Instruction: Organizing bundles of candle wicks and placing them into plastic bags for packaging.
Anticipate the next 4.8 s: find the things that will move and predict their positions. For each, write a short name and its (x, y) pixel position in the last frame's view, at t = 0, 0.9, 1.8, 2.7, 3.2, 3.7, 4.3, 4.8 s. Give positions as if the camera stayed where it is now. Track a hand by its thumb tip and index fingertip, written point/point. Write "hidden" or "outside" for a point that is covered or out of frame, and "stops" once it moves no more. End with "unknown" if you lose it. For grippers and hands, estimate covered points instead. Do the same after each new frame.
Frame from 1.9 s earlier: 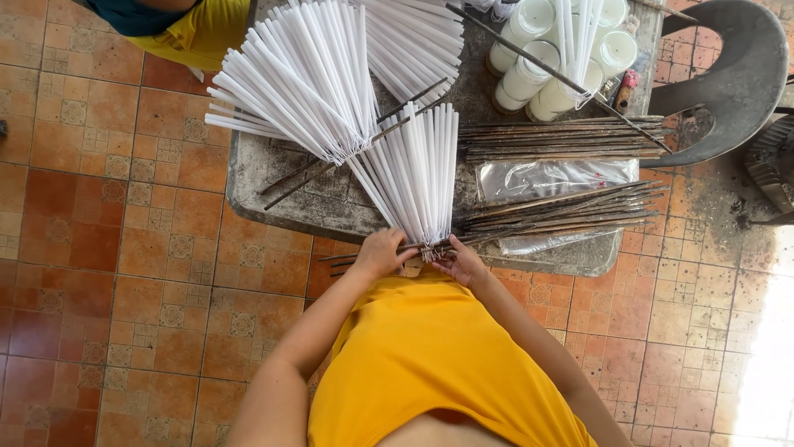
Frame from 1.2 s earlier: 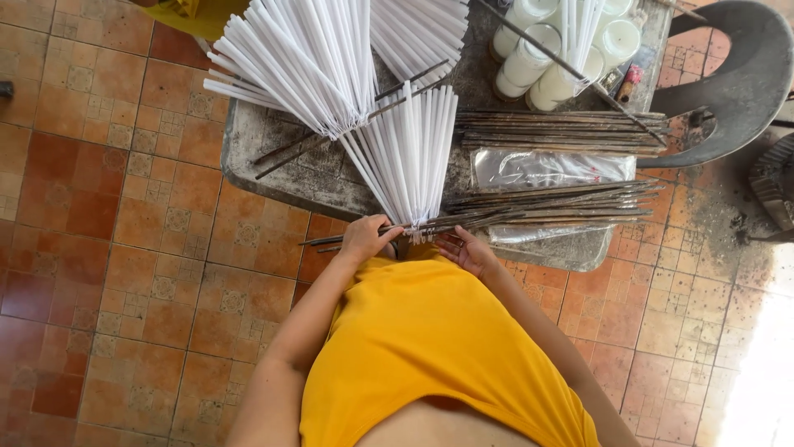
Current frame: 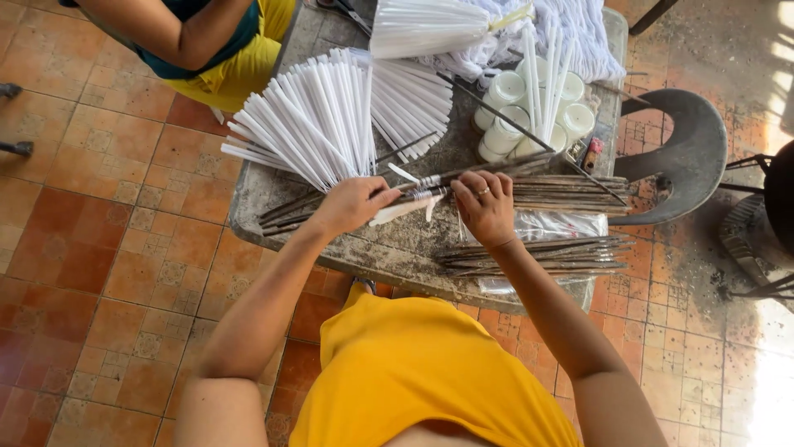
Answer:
wooden stick strung with white candles: (416, 195) (378, 131) (387, 172) (355, 202) (342, 176) (345, 163) (376, 171) (375, 163)
thin wooden candle stick: (434, 181) (461, 157) (458, 145) (506, 92) (526, 83) (495, 120) (470, 130) (434, 117)
thin wooden candle stick: (434, 189) (451, 179) (451, 152) (493, 127) (511, 118) (488, 149) (461, 142) (483, 183)
left hand: (398, 196)/(387, 210) (362, 163)/(371, 162) (368, 167)/(392, 160) (351, 208)/(345, 207) (344, 177)/(333, 179) (356, 164)/(345, 162) (383, 161)/(373, 178) (347, 137)/(356, 156)
right hand: (459, 188)/(452, 185) (499, 228)/(502, 224) (473, 195)/(476, 204) (563, 125)/(560, 144) (586, 124)/(580, 143) (552, 145)/(553, 158) (533, 154)/(528, 170) (513, 224)/(525, 222)

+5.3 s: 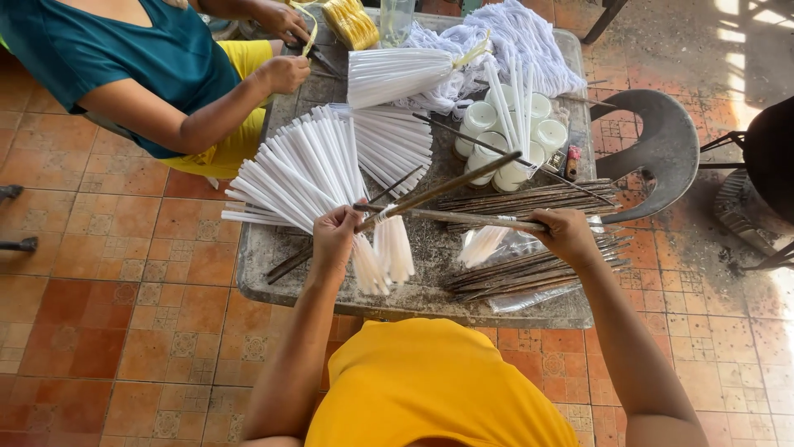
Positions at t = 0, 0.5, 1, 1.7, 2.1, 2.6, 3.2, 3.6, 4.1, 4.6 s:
wooden stick strung with white candles: (378, 221) (374, 232) (364, 231) (357, 224) (415, 223) (445, 238) (417, 218) (424, 226) (415, 230) (409, 233)
thin wooden candle stick: (428, 195) (532, 133) (571, 98) (486, 107) (449, 201) (551, 195) (539, 277) hidden hidden hidden
thin wooden candle stick: (478, 219) (491, 199) (507, 173) (498, 186) (482, 194) (493, 251) (532, 281) hidden hidden hidden
dark stick with a few white candles: (515, 159) (515, 159) (515, 159) (515, 159) (515, 159) (515, 159) (515, 159) (515, 159) (515, 159) (545, 158)
left hand: (363, 197)/(364, 227) (361, 211)/(356, 237) (358, 230)/(335, 235) (365, 215)/(338, 222) (416, 228)/(411, 232) (431, 239)/(428, 242) (386, 222)/(383, 229) (390, 233)/(387, 243) (382, 240)/(381, 249) (383, 242)/(380, 250)
right hand: (524, 226)/(535, 226) (545, 195)/(552, 210) (577, 145)/(582, 180) (551, 156)/(555, 173) (485, 181)/(493, 198) (566, 251)/(570, 271) (566, 280)/(567, 276) (535, 270)/(529, 250) (521, 270)/(518, 244) (538, 166)/(542, 161)

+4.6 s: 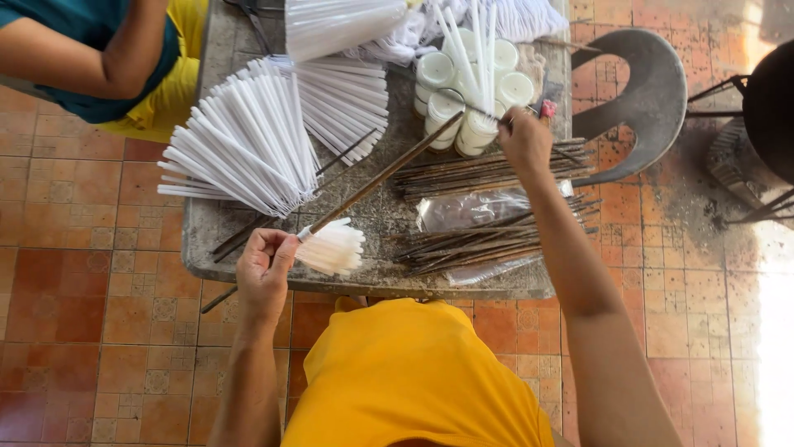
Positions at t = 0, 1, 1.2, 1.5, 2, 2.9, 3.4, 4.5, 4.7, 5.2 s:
wooden stick strung with white candles: (325, 223) (298, 218) (296, 220) (296, 221) (351, 205) (316, 221) (332, 215) (337, 268) (318, 270) (227, 117)
dark stick with a few white candles: (502, 122) (361, 130) (356, 146) (358, 166) (286, 213) (507, 189) (485, 235) hidden hidden hidden
left hand: (292, 237)/(292, 245) (257, 244)/(248, 247) (259, 245)/(248, 250) (263, 246)/(255, 249) (324, 256)/(317, 240) (306, 261)/(300, 261) (320, 260)/(314, 262) (307, 293)/(296, 269) (293, 287)/(279, 272) (182, 130)/(165, 122)
right hand: (498, 129)/(502, 124) (476, 103)/(473, 88) (463, 114)/(458, 96) (449, 128)/(432, 111) (352, 218)/(353, 208) (555, 218)/(552, 213) (542, 232)/(533, 231) (507, 258)/(535, 264) (485, 252)/(516, 257) (309, 228)/(298, 210)

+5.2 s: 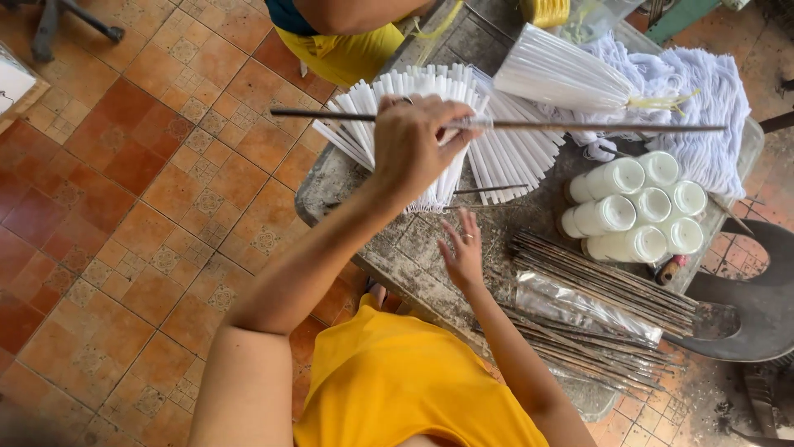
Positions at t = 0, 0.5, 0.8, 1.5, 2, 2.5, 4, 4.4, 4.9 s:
wooden stick strung with white candles: (471, 124) (427, 194) (425, 203) stops
bundle of bare wooden sticks: (583, 350) (583, 350) (583, 350) (583, 350) (587, 348) (607, 359) (667, 444) (663, 423) (746, 431)
left hand: (474, 135)/(469, 122) (419, 202)/(418, 192) (419, 216)/(421, 204) (498, 286)/(503, 283) (549, 312)/(555, 298) (571, 357)/(576, 330) (620, 402)/(645, 395) (619, 398)/(640, 390) (649, 426)/(652, 411)
right hand: (438, 240)/(442, 221) (428, 228)/(435, 212) (435, 233)/(440, 217) (542, 350)/(567, 344) (585, 356)/(600, 377) (565, 364)/(569, 377) (657, 383)/(678, 396) (657, 385)/(681, 393) (671, 396)/(684, 396)

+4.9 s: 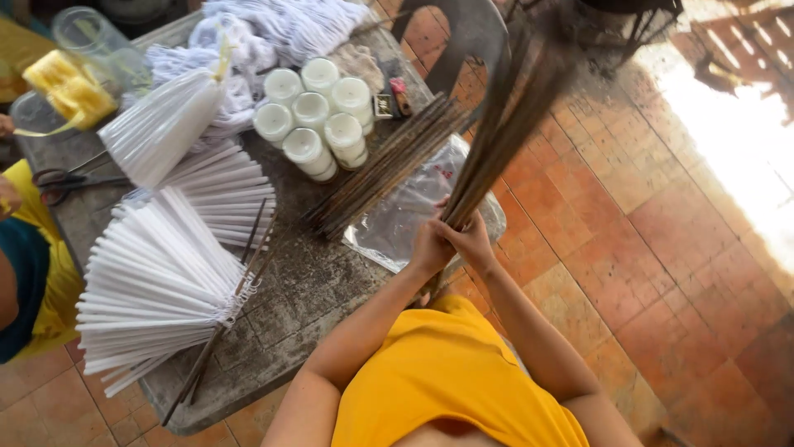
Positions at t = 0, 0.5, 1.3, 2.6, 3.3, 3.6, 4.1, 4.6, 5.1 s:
bundle of bare wooden sticks: (484, 168) (671, 183) (772, 69) outside outside outside outside outside outside
left hand: (464, 235)/(457, 222) (621, 169)/(603, 158) (713, 69)/(709, 53) outside outside outside outside outside outside
right hand: (429, 217)/(439, 201) (640, 200)/(636, 207) (753, 86)/(754, 91) outside outside outside outside outside outside

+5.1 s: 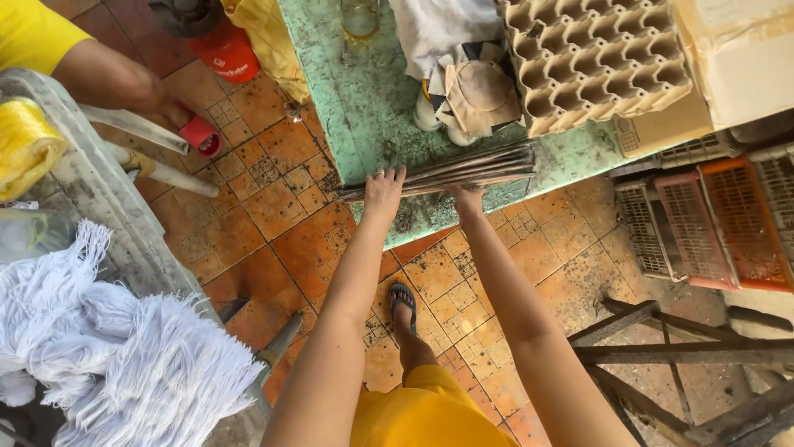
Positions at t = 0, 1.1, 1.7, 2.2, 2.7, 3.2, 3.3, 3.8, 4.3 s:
bundle of bare wooden sticks: (440, 174) (434, 200) hidden hidden hidden hidden hidden hidden hidden
left hand: (389, 191)/(402, 171) outside outside outside outside outside outside outside outside
right hand: (446, 182)/(479, 188) (369, 395)/(371, 374) outside outside outside outside outside outside outside

